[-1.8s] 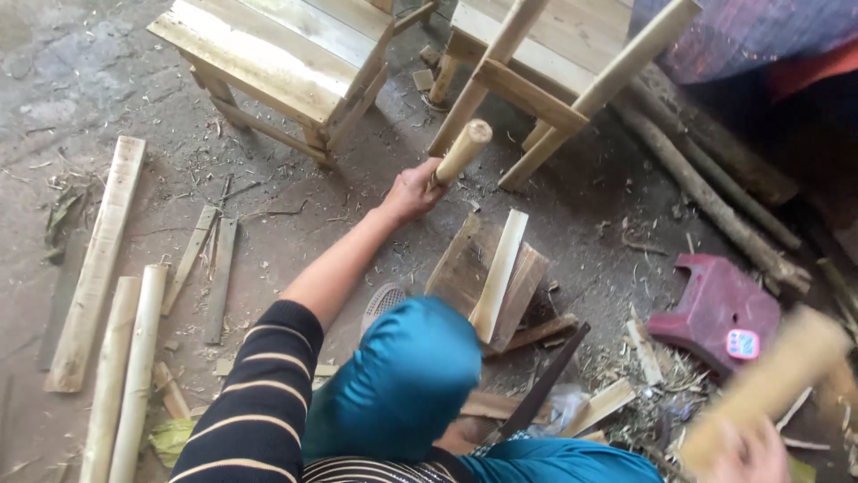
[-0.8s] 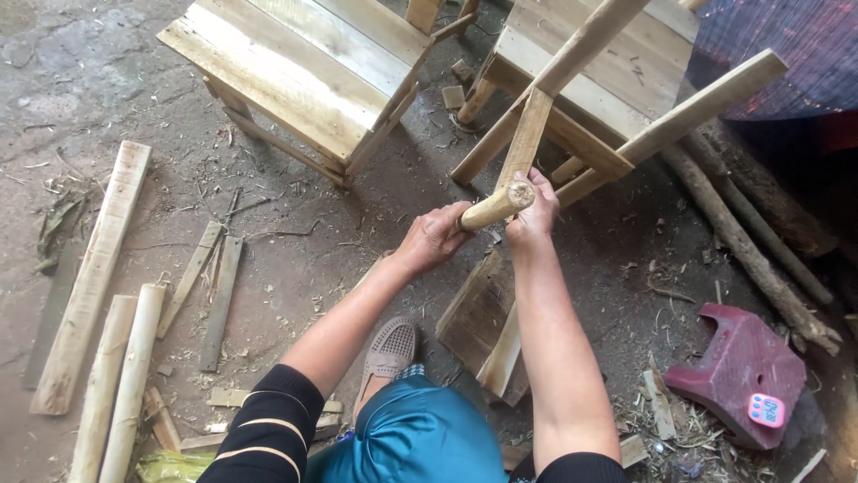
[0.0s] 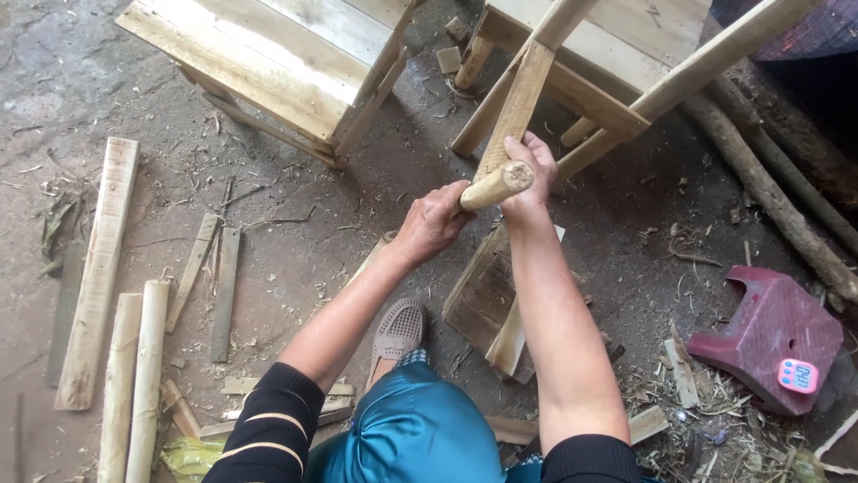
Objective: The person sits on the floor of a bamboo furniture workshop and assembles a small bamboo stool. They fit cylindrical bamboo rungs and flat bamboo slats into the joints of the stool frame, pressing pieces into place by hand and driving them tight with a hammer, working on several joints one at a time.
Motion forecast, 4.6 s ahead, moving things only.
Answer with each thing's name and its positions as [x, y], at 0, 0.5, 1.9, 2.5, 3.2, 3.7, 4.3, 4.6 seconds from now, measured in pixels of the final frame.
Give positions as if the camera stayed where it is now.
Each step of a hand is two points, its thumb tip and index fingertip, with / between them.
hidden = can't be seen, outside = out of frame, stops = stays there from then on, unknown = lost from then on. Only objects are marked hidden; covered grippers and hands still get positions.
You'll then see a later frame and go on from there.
round peeled wooden pole: [483, 193] [496, 192] [478, 185] [475, 191] [460, 196] [449, 198] [502, 206] [516, 207]
rough tan wooden slat: [516, 114] [516, 110] [456, 126] stops
narrow thin wood strip: [192, 272] [192, 272] [192, 272] [192, 272] [183, 262] [225, 255] stops
left hand: [475, 215]/[477, 189] [478, 217]/[477, 189] [343, 299]/[333, 285] [348, 296]/[343, 293] [167, 313]/[150, 294] [186, 332]/[140, 330] [94, 325]/[80, 331] [276, 274]/[245, 252]
right hand: [511, 136]/[525, 132] [512, 134]/[523, 130] [482, 194]/[500, 162] [485, 195]/[498, 169] [484, 191]/[492, 171] [473, 190]/[481, 169] [515, 219]/[528, 189] [517, 212]/[544, 192]

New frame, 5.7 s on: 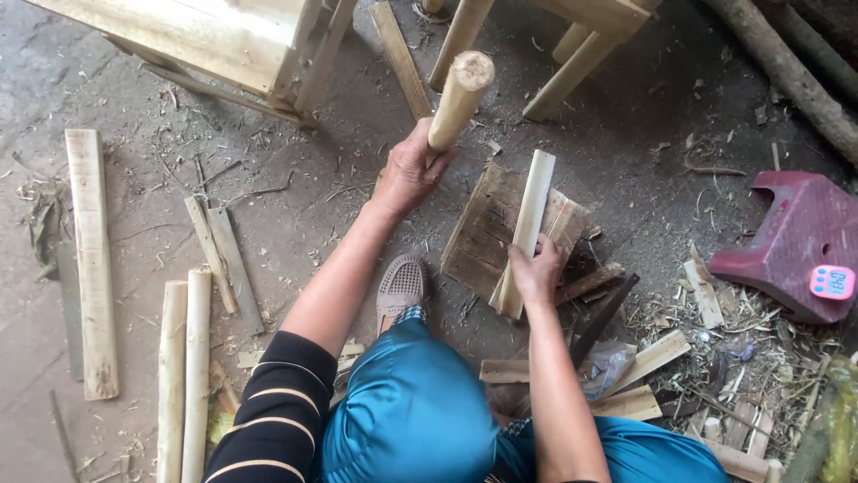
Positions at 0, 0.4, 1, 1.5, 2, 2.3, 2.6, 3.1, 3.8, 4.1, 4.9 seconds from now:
round peeled wooden pole: [445, 123] [454, 127] [441, 102] [433, 131] [414, 125] [411, 125] [409, 124] [410, 127] [415, 128] [416, 128] [399, 109]
long whitish thin slat: [527, 228] [518, 227] [499, 220] stops
short wide wooden slat: [623, 407] [623, 407] [623, 407] [623, 407] [615, 413] [640, 413] [614, 393] [610, 370] stops
yellowish slat with nails: [646, 362] [646, 362] [646, 362] [646, 362] [646, 362] [646, 362] [646, 362] [615, 357] [648, 388] [642, 372] [568, 303]
left hand: [457, 152]/[450, 126] [463, 152]/[457, 128] [450, 149]/[453, 131] [447, 155]/[448, 147] [432, 149]/[430, 141] [428, 146]/[429, 137] [428, 146]/[428, 137] [430, 151]/[432, 143] [432, 152]/[435, 143] [435, 154]/[438, 146] [429, 149]/[428, 143]
right hand: [507, 249]/[532, 236] [498, 244]/[522, 235] outside/[758, 476] [527, 446]/[534, 446] [539, 404]/[546, 410] [564, 408]/[570, 413] [554, 386]/[553, 377] [548, 376]/[552, 374] [597, 422]/[593, 400] [591, 409]/[598, 388] [529, 373]/[545, 359]

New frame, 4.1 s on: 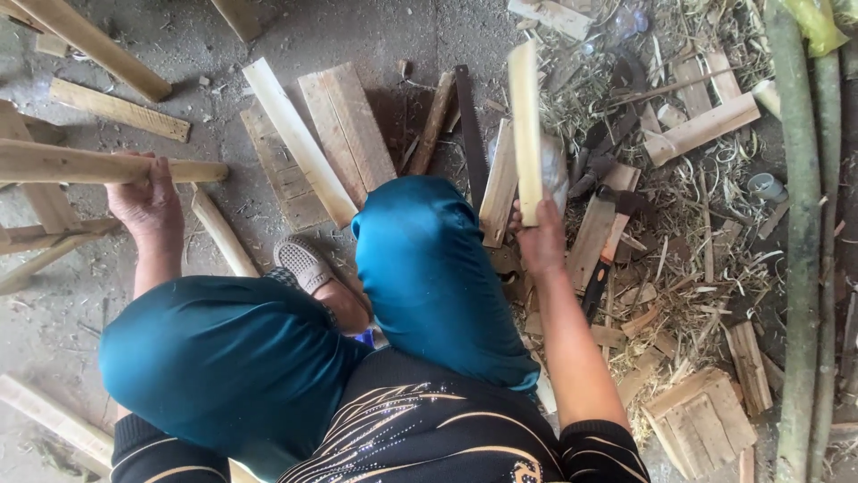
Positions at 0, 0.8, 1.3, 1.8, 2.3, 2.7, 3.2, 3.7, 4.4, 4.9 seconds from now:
round peeled wooden pole: [105, 166] [55, 168] [37, 175] [53, 195] [38, 202] [32, 205] [15, 201] [20, 188] [6, 193] [25, 200]
yellowish slat with nails: [527, 131] [481, 132] outside [40, 3] [26, 37] outside outside [335, 104] [328, 120] [300, 111]
left hand: [163, 163]/[140, 158] [156, 165]/[139, 163] [168, 165]/[143, 162] [173, 175]/[149, 169] [167, 177]/[139, 172] stops
right hand: [539, 203]/[537, 179] [522, 216]/[523, 192] [496, 38]/[491, 23] [104, 80]/[109, 62] [86, 92]/[96, 84] [92, 80]/[77, 59] [73, 62]/[47, 21] [309, 119]/[325, 121] [358, 133]/[353, 102] [299, 100]/[306, 118]

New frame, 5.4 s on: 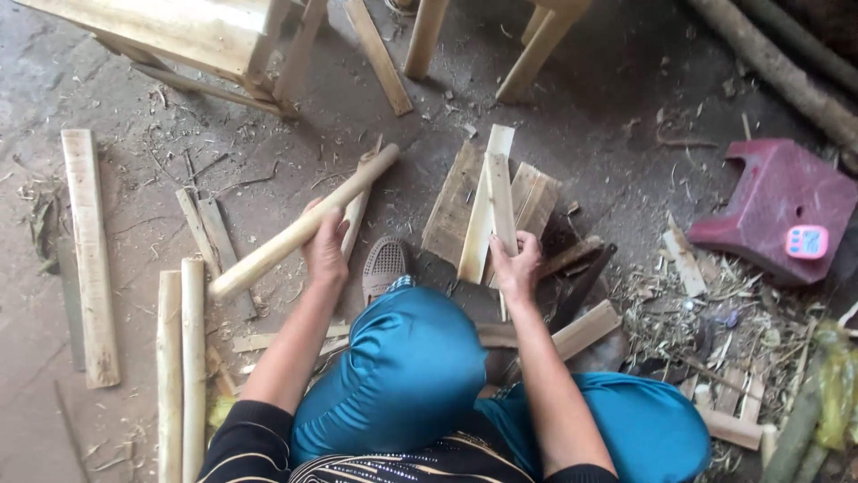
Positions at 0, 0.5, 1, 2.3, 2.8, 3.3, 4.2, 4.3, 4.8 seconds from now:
round peeled wooden pole: [308, 221] [321, 231] [306, 182] stops
short wide wooden slat: [583, 331] [583, 331] [583, 331] [583, 331] [583, 331] [583, 331] [563, 335] [565, 332] [570, 298]
yellowish slat with nails: [503, 215] [487, 229] [504, 206] [514, 199] [502, 161] [488, 177] [491, 174] [492, 174] [489, 168]
dark hand saw: [583, 288] [583, 288] [583, 288] [583, 288] [583, 288] [583, 288] [583, 288] [583, 313] [630, 314]
left hand: [339, 206]/[319, 201] [308, 231]/[328, 240] [450, 234]/[455, 185] [530, 222]/[529, 190] [478, 212]/[483, 171] [459, 219]/[463, 181] [459, 216]/[463, 178] stops
right hand: [490, 238]/[512, 235] [467, 255]/[495, 241] [471, 267]/[513, 237] [755, 436]/[768, 429] [536, 405]/[537, 404] [559, 400]/[560, 399] [528, 352]/[526, 361] [531, 351]/[526, 358] [530, 331]/[532, 330]

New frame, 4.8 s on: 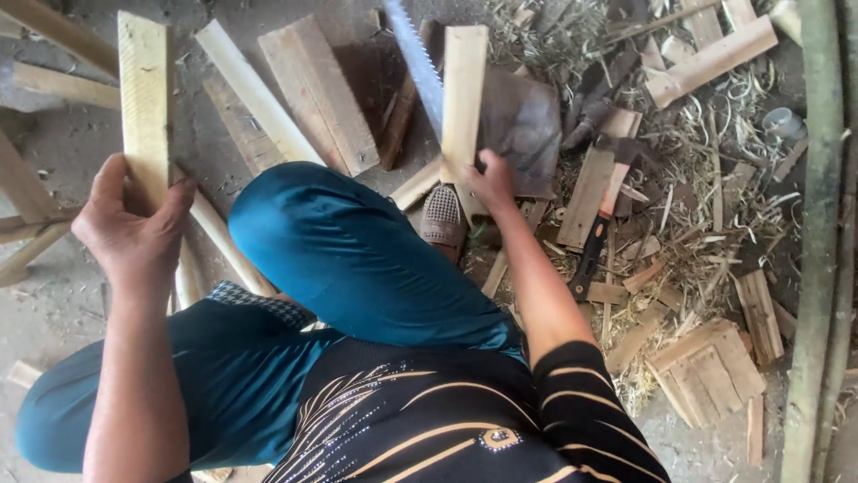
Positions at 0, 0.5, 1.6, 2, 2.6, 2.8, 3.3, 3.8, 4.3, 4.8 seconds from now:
short wide wooden slat: [463, 102] [432, 103] stops
yellowish slat with nails: [146, 121] [174, 126] [289, 155] [293, 140] [295, 118] [298, 118] [301, 116] [302, 113] [302, 112] [300, 124]
claw hammer with black grip: [606, 212] [614, 200] [665, 142] [357, 171] [371, 146] [367, 133] [362, 136] [377, 137] [356, 128] [338, 132]
dark hand saw: [428, 87] [267, 112] stops
left hand: [188, 185]/[141, 160] [204, 188]/[161, 162] [312, 154]/[281, 129] [317, 142]/[294, 111] [326, 121]/[305, 99] [327, 118]/[307, 93] [329, 118]/[311, 90] [333, 115]/[314, 90] [333, 115]/[314, 91] [308, 112]/[300, 105]
right hand: [467, 167]/[474, 162] [588, 236]/[614, 221] [644, 121]/[693, 57] [397, 175]/[395, 174] [402, 171]/[410, 144] [399, 164]/[411, 135] [396, 168]/[399, 142] [403, 167]/[408, 144] [388, 154]/[392, 148] [386, 153]/[383, 145]

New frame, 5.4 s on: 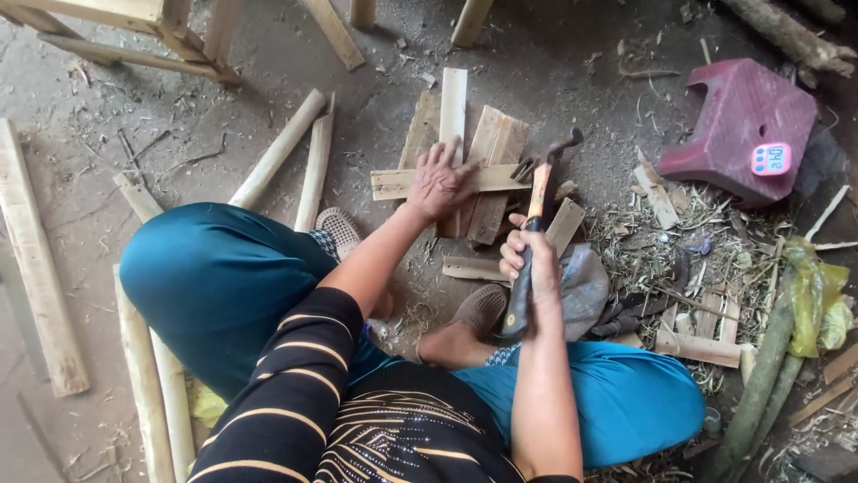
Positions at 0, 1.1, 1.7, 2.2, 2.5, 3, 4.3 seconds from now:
claw hammer with black grip: [535, 217] [550, 236] [550, 230] [562, 238] [566, 250] [561, 255] [525, 251]
left hand: [476, 194]/[477, 165] [469, 196]/[480, 161] [465, 187]/[479, 171] [477, 173]/[465, 163] [476, 172]/[467, 161] [470, 168]/[461, 155] [473, 204]/[479, 199]
right hand: [521, 233]/[517, 221] [539, 264]/[542, 261] [548, 272]/[552, 267] [572, 273]/[574, 268] [579, 283]/[578, 277] [559, 279]/[561, 282] [528, 284]/[528, 276]

